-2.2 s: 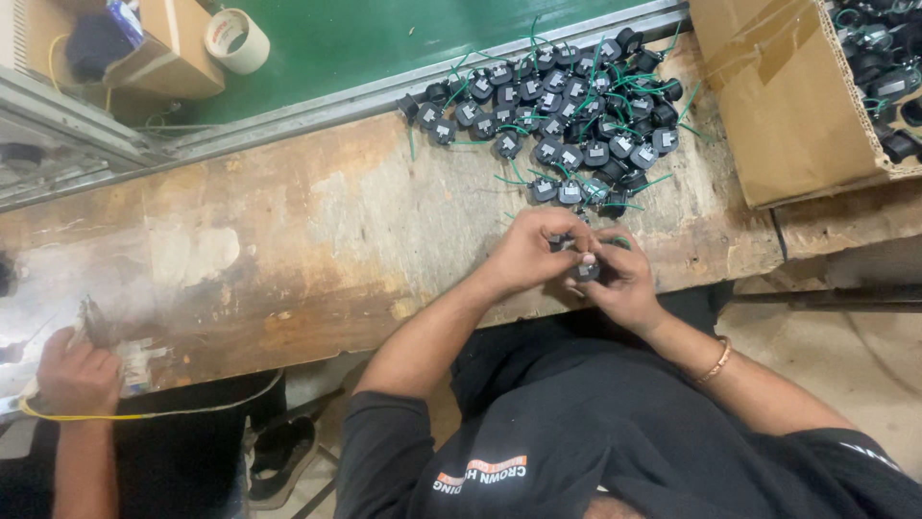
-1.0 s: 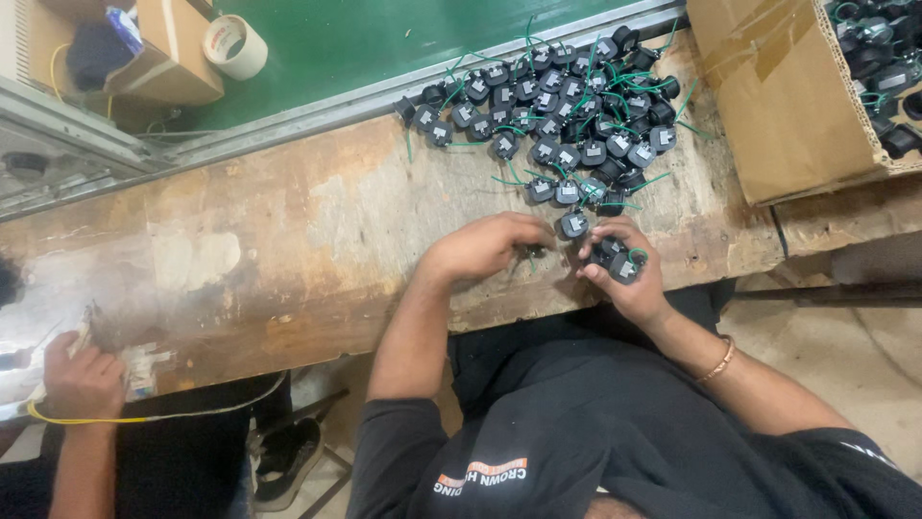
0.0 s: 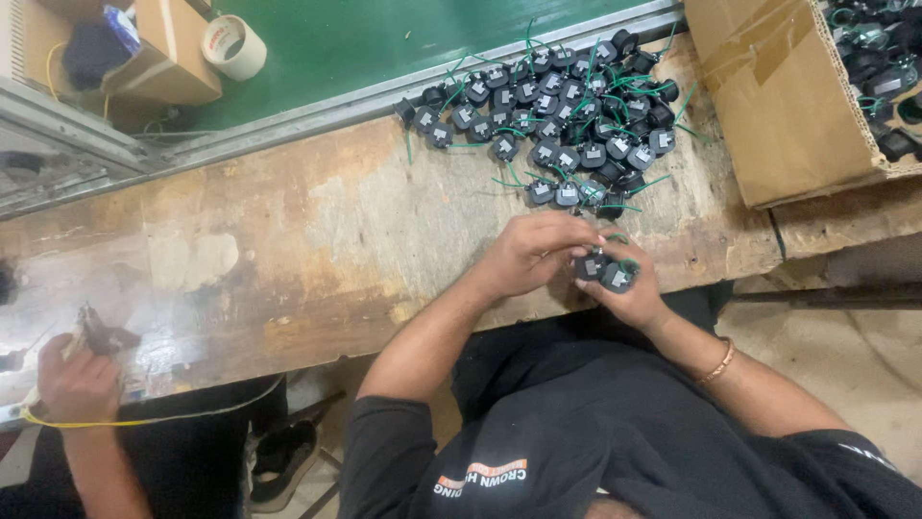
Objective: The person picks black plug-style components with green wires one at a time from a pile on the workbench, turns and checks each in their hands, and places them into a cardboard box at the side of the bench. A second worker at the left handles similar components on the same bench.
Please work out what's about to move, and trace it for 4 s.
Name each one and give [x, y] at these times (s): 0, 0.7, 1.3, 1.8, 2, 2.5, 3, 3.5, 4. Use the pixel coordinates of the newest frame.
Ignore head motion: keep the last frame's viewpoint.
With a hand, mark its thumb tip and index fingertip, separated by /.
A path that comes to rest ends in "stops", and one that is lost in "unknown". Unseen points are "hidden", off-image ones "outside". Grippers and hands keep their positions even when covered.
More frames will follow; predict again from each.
bunch of black components with green wires: [617, 274] [614, 266] [620, 251] [619, 250] [620, 246] [614, 245] [618, 248] [618, 237] [616, 232]
black component with green wire: [540, 192] [540, 192] [540, 192] [539, 195] [550, 213] [582, 263] [585, 266] hidden hidden
black component with green wire: [504, 147] [504, 147] [504, 147] [504, 147] [504, 147] [504, 147] [504, 147] [505, 146] [493, 163]
left hand: [579, 252]/[595, 239] [576, 255]/[580, 240] [512, 178]/[495, 170] [513, 181]/[506, 175] [520, 185]/[520, 176] [566, 242]/[580, 223] [594, 255]/[571, 237] [498, 180]/[521, 155] [483, 152]/[479, 136]
right hand: [582, 284]/[588, 249] [580, 274]/[587, 243] [638, 266]/[612, 243] [630, 263]/[608, 240] [625, 256]/[604, 231] [600, 264]/[592, 230] [598, 268]/[596, 234] [632, 241]/[613, 213] [632, 240]/[615, 206]

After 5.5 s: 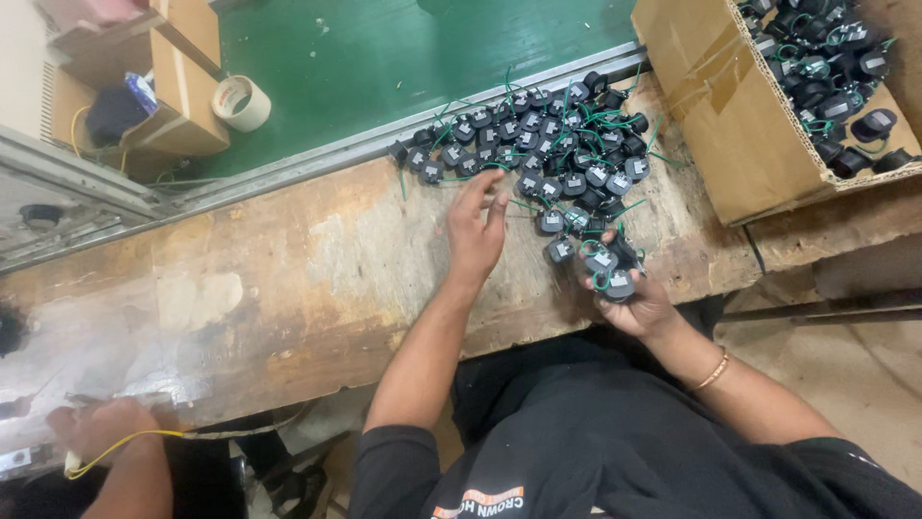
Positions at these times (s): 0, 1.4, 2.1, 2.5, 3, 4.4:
bunch of black components with green wires: [611, 268] [591, 273] [594, 271] [587, 273] stops
left hand: [505, 196]/[499, 173] [567, 266]/[582, 253] [576, 267]/[572, 256] [437, 199]/[450, 169] [420, 184]/[423, 167] [574, 268]/[563, 261]
right hand: [637, 276]/[606, 239] [581, 289]/[572, 236] [563, 288]/[583, 236] [578, 300]/[587, 232] [574, 306]/[569, 229] [564, 293]/[571, 243]

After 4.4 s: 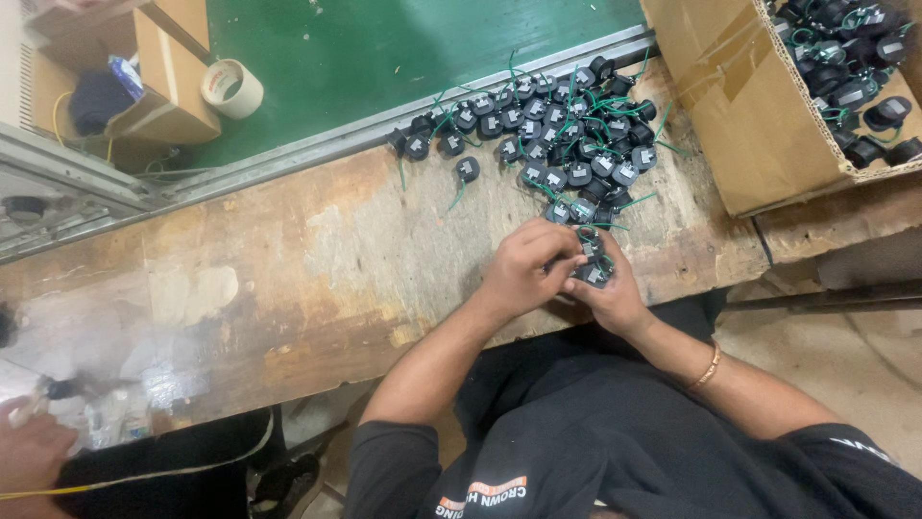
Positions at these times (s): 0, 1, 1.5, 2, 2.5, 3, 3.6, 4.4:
bunch of black components with green wires: [591, 259] [590, 265] [838, 160] hidden hidden hidden hidden hidden
black component with green wire: [467, 170] [467, 170] [466, 178] [449, 190] [549, 279] [579, 260] [575, 275] [571, 271]
black component with green wire: hidden [387, 180] [387, 180] [387, 180] [387, 180] [387, 180] [417, 190] [448, 201]
left hand: [579, 260]/[568, 253] [441, 204]/[453, 168] [462, 191]/[471, 180] [436, 180]/[446, 165] [546, 251]/[569, 243] [561, 268]/[565, 256] [445, 174]/[429, 169] [463, 209]/[455, 187]
right hand: [568, 284]/[575, 234] [597, 290]/[586, 230] [835, 208]/[872, 147] [887, 124]/[884, 113] [544, 304]/[539, 286] [562, 275]/[565, 245] [552, 288]/[560, 266] [552, 283]/[549, 255]

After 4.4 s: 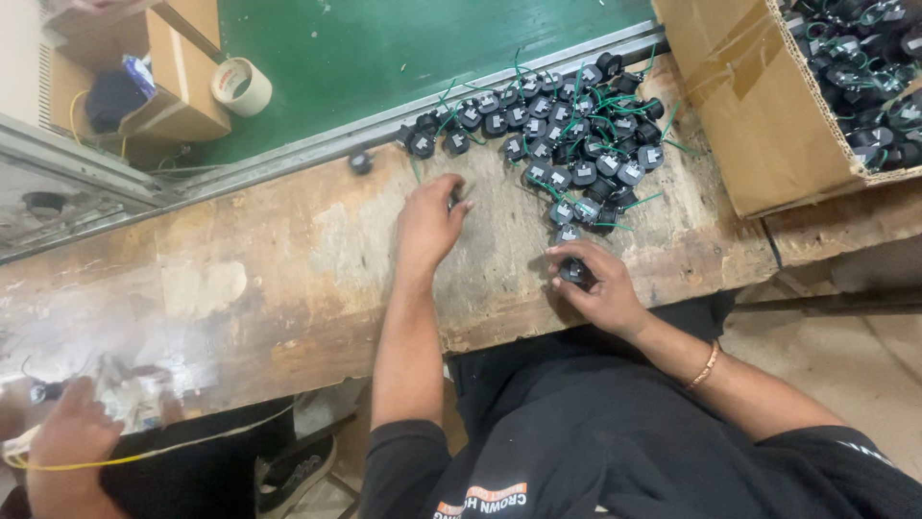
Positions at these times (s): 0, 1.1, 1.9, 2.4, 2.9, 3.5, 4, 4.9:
black component with green wire: [451, 200] [566, 271] hidden hidden hidden hidden hidden hidden
black component with green wire: [514, 148] [514, 148] [512, 166] [571, 283] [583, 266] [599, 286] stops
black component with green wire: hidden hidden hidden hidden hidden hidden [443, 175] [473, 201]
black component with green wire: hidden hidden [425, 151] [425, 151] [425, 151] [425, 151] [479, 181] [520, 206]
left hand: [467, 207]/[459, 185] [572, 261]/[570, 251] [488, 180]/[499, 166] [571, 257]/[582, 247] [583, 275]/[571, 261] [365, 150]/[336, 141] [470, 198]/[444, 144] [464, 187]/[459, 166]
right hand: [556, 282]/[553, 255] [561, 284]/[564, 257] [567, 277]/[558, 264] [560, 304]/[565, 272] [565, 287]/[571, 260] [562, 296]/[583, 283] [556, 300]/[573, 286] [561, 294]/[578, 282]

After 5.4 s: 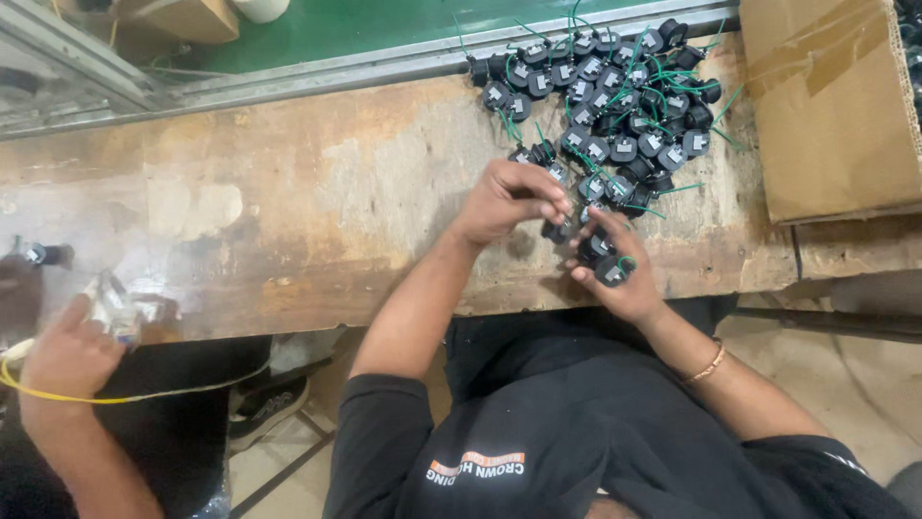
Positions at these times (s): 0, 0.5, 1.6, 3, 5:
black component with green wire: [611, 270] [629, 258] [624, 267] [644, 242] hidden
black component with green wire: [558, 228] [607, 239] [599, 249] [618, 230] hidden
left hand: [551, 213]/[557, 198] [587, 240]/[597, 225] [588, 235]/[591, 223] [588, 235]/[594, 222] [536, 163]/[539, 147]
right hand: [574, 274]/[592, 217] [585, 252]/[601, 226] [578, 268]/[600, 235] [628, 251]/[616, 214] [914, 142]/outside

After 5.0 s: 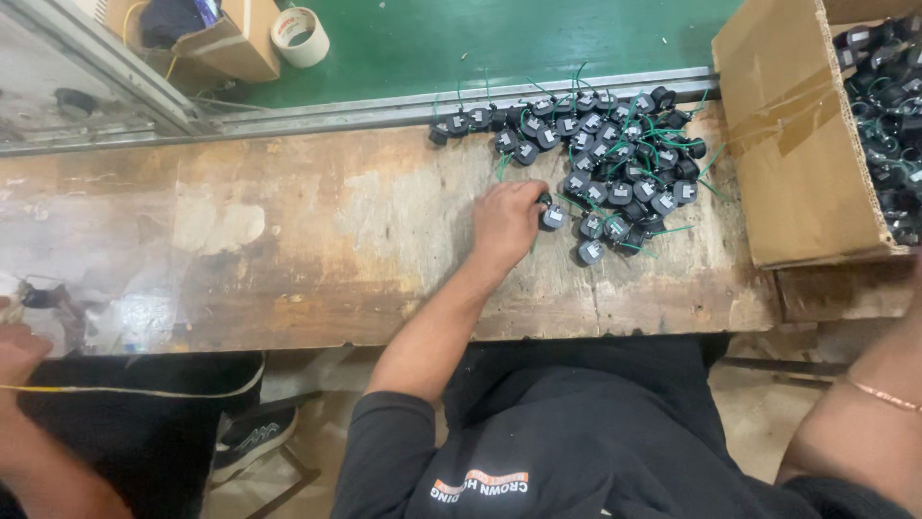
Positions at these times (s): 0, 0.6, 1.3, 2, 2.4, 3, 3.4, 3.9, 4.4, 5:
black component with green wire: [552, 218] [586, 280] [594, 298] [602, 297] [598, 302] [607, 291] [614, 299] hidden hidden hidden
black component with green wire: [527, 199] [527, 199] [527, 199] hidden hidden [567, 221] [603, 289] [602, 291] [599, 290] [612, 287]
left hand: [542, 206]/[544, 192] [591, 263]/[602, 248] [601, 295]/[596, 274] [520, 190]/[513, 174] [530, 211]/[526, 184] [557, 223]/[560, 212] [600, 287]/[613, 274] [605, 291]/[591, 272] [597, 300]/[584, 279] [595, 294]/[577, 276]
right hand: [880, 205]/[888, 199] [575, 309]/[590, 260] [576, 309]/[582, 292] [584, 299]/[587, 279] [577, 304]/[578, 283] [585, 299]/[593, 265] [583, 305]/[590, 277] [581, 305]/[588, 281] [581, 308]/[582, 286] [586, 302]/[592, 277]

